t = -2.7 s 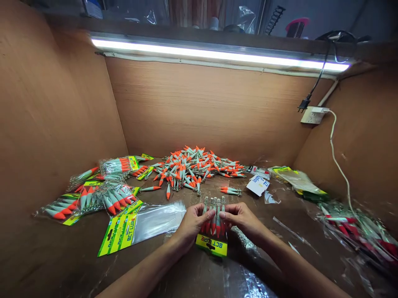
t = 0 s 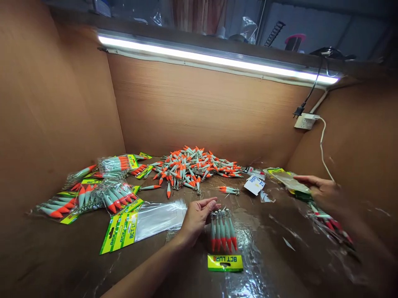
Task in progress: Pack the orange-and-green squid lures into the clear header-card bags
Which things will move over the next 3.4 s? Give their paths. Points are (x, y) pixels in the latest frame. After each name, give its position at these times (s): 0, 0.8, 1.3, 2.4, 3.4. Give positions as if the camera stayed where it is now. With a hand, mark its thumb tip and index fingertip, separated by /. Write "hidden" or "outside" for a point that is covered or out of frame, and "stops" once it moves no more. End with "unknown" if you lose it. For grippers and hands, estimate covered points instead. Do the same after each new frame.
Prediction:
clear header-card bag of squid lures: (224, 240) (226, 256) (229, 261) (232, 266) (122, 155)
left hand: (217, 200)/(218, 198) (222, 220)/(221, 214) (225, 242)/(228, 222) (229, 247)/(225, 232) (183, 190)/(186, 175)
right hand: (307, 174)/(300, 180) (228, 219)/(226, 220) (232, 228)/(225, 225) (245, 226)/(240, 208) (250, 187)/(245, 175)

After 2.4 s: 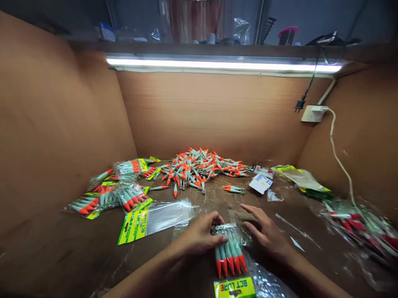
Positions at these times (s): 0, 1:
clear header-card bag of squid lures: (231, 261) (130, 159)
left hand: (228, 243)/(225, 229) (185, 190)/(187, 175)
right hand: (245, 224)/(241, 206) (253, 185)/(248, 174)

